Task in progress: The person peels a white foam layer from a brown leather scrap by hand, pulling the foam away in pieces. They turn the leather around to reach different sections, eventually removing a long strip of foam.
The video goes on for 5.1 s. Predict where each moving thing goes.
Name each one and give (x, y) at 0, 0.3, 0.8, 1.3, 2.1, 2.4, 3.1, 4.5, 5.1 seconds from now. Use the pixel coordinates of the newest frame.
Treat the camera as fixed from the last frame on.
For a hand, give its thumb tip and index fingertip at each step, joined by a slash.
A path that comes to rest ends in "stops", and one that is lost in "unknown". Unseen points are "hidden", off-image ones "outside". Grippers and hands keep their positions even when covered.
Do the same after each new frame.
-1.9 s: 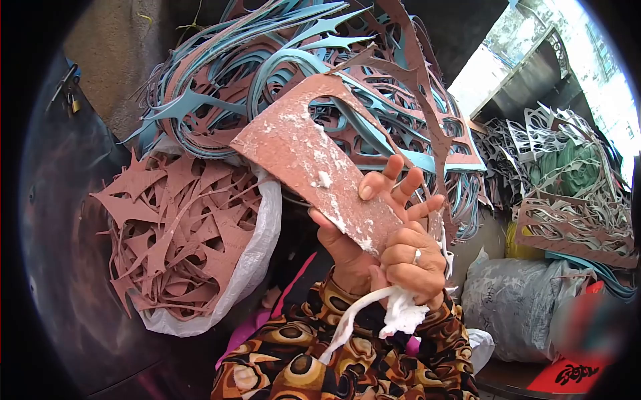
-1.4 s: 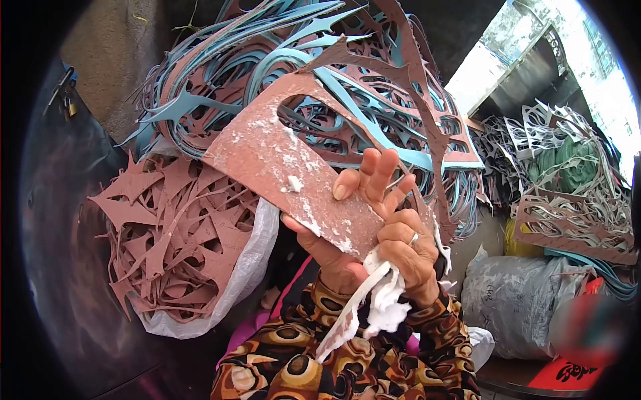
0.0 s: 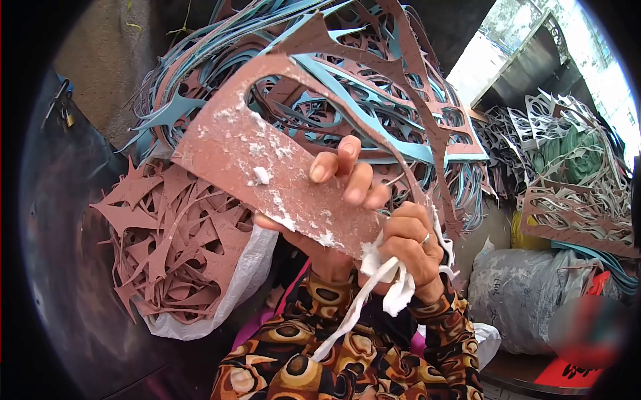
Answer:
brown leather scrap with foam backing: (285, 185) (286, 166) (292, 156) (293, 163) (293, 166) (285, 163) (293, 164) (342, 202) (334, 205)
ragged white foam piece: (391, 280) (347, 269) (371, 278) (365, 300) (370, 318) (358, 296) (378, 286) (367, 285) (350, 297)
left hand: (254, 225)/(324, 172) (273, 223)/(360, 154) (277, 227)/(346, 204) (281, 228)/(350, 210) (273, 220)/(340, 210) (263, 212)/(331, 200) (266, 206)/(331, 197) (273, 216)/(334, 192) (273, 220)/(321, 197)
right hand: (362, 266)/(382, 245) (348, 241)/(356, 218) (365, 246)/(378, 238) (353, 269)/(359, 253) (362, 289)/(371, 278) (349, 260)/(349, 240) (374, 246)/(379, 226) (374, 258)/(391, 243) (369, 263)/(393, 257)

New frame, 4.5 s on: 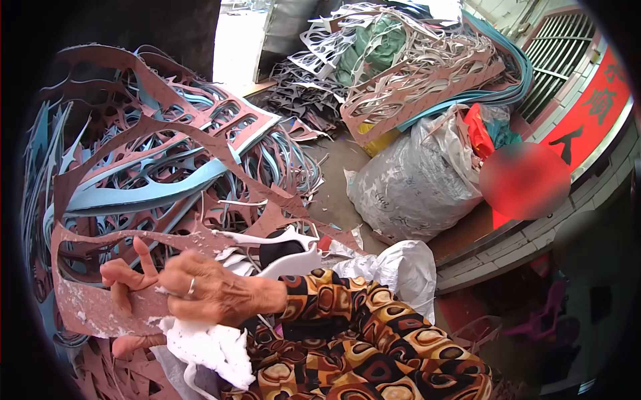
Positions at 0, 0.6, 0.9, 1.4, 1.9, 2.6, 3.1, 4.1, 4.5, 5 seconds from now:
brown leather scrap with foam backing: (135, 310) (132, 317) (115, 317) (113, 317) (115, 316) (111, 309) (90, 300) (120, 303) (121, 300) (121, 290)
ragged white foam piece: (208, 348) (201, 370) (228, 356) (201, 363) (182, 362) (141, 342) (130, 316) (198, 224) (224, 192) (468, 210)
left hand: (120, 355)/(129, 305) (124, 356)/(128, 315) (127, 360)/(130, 320) (128, 364)/(133, 321) (132, 364)/(135, 323) (125, 347)/(137, 318) (119, 307)/(130, 296) (125, 344)/(135, 289) (116, 338)/(136, 295) (90, 325)/(94, 268)
right hand: (196, 322)/(188, 307) (193, 332)/(196, 316) (194, 323)/(184, 307) (192, 305)/(178, 297) (191, 337)/(189, 308) (181, 331)/(176, 311) (181, 329)/(158, 282) (208, 264)/(213, 262) (242, 223)/(243, 221) (467, 221)/(467, 223)

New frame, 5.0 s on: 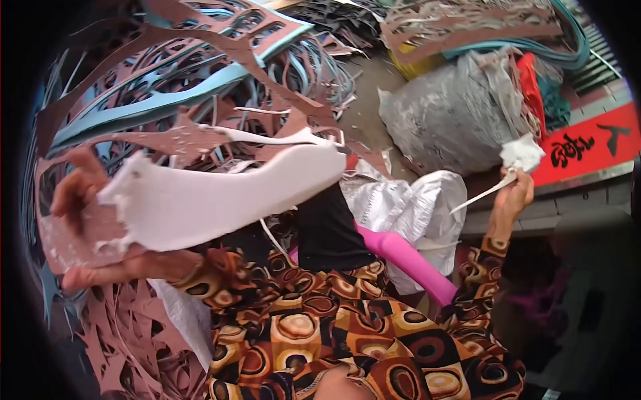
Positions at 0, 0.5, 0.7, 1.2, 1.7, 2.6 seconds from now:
brown leather scrap with foam backing: (100, 228) (145, 54) (112, 70) (71, 149) (92, 220) (85, 195)
long white foam strip: hidden hidden hidden (212, 106) (272, 138) (281, 135)
right hand: (518, 169)/(518, 171) (410, 246)/(407, 240) (413, 236)/(411, 230) (371, 142)/(367, 136) (332, 151)/(326, 153) (332, 163)/(322, 154)

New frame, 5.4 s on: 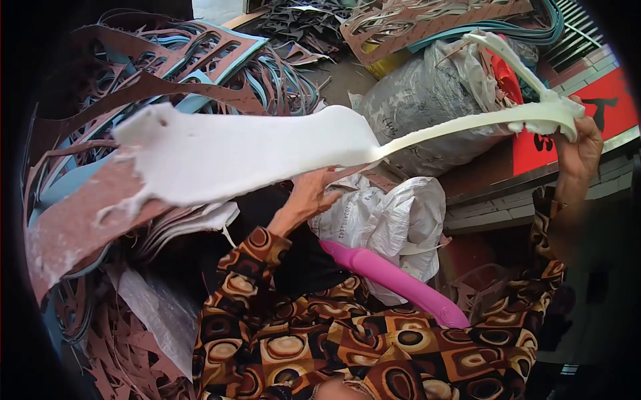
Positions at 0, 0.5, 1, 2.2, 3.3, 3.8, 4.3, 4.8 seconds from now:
brown leather scrap with foam backing: (110, 195) (165, 229) (128, 208) (132, 265) (91, 268) (91, 276) stops
long white foam strip: (531, 113) (540, 94) (570, 130) hidden hidden hidden hidden hidden
left hand: (339, 195)/(335, 162) (363, 177)/(331, 126) (307, 181)/(288, 150) (162, 283)/(158, 192) (98, 306)/(117, 280) (95, 303)/(115, 286) (95, 304)/(115, 286) (92, 307)/(111, 290)
right hand: (577, 123)/(570, 96) (591, 99)/(582, 69) (598, 168)/(597, 159) (395, 213)/(387, 188) (184, 274)/(167, 269) (181, 279)/(172, 288) (177, 285)/(167, 312) (186, 288)/(167, 297)

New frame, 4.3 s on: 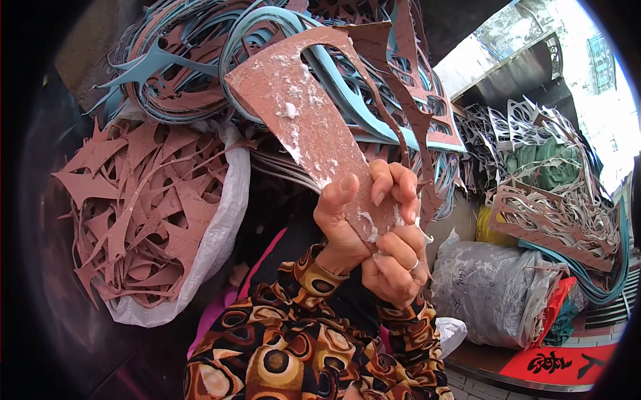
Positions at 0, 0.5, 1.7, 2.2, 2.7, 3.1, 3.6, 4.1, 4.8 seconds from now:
brown leather scrap with foam backing: (322, 145) (321, 145) (311, 148) (311, 143) (311, 144) (310, 137) (310, 137) (314, 141) (316, 137)
left hand: (334, 175)/(371, 199) (327, 170)/(367, 196) (301, 173)/(347, 198) (307, 167)/(351, 190) (313, 169)/(352, 192) (308, 156)/(349, 182) (307, 152)/(348, 180) (304, 155)/(344, 182) (307, 147)/(348, 173)
right hand: (373, 246)/(382, 260) (368, 253)/(382, 250) (369, 248)/(393, 241) (359, 246)/(381, 249) (367, 249)/(373, 260) (361, 240)/(365, 241) (361, 243)/(378, 239) (362, 248)/(390, 245) (358, 246)/(385, 251)

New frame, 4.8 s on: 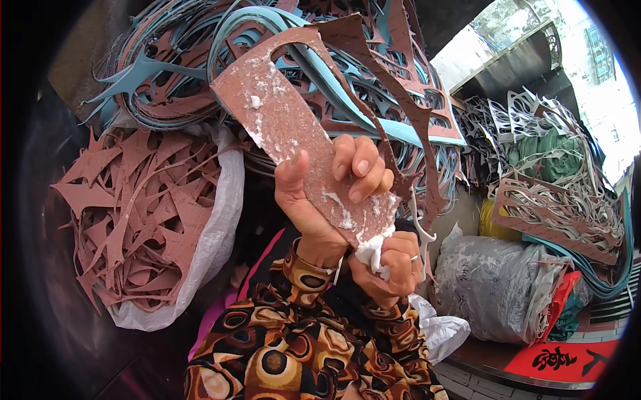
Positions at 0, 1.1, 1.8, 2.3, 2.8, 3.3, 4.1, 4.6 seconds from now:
brown leather scrap with foam backing: (298, 138) (297, 132) (308, 124) (326, 111) (331, 116) (331, 117) (330, 123) (323, 132)
left hand: (285, 150)/(331, 174) (287, 140)/(326, 165) (303, 129)/(341, 154) (330, 195)/(420, 160) (344, 200)/(410, 177) (336, 202)/(413, 180) (343, 232)/(410, 190) (343, 245)/(402, 195)
right hand: (350, 248)/(378, 252) (355, 261)/(360, 269) (373, 241)/(394, 237) (374, 217)/(379, 216) (374, 231)/(388, 238) (378, 239)/(392, 247) (382, 225)/(414, 237) (367, 239)/(395, 250)

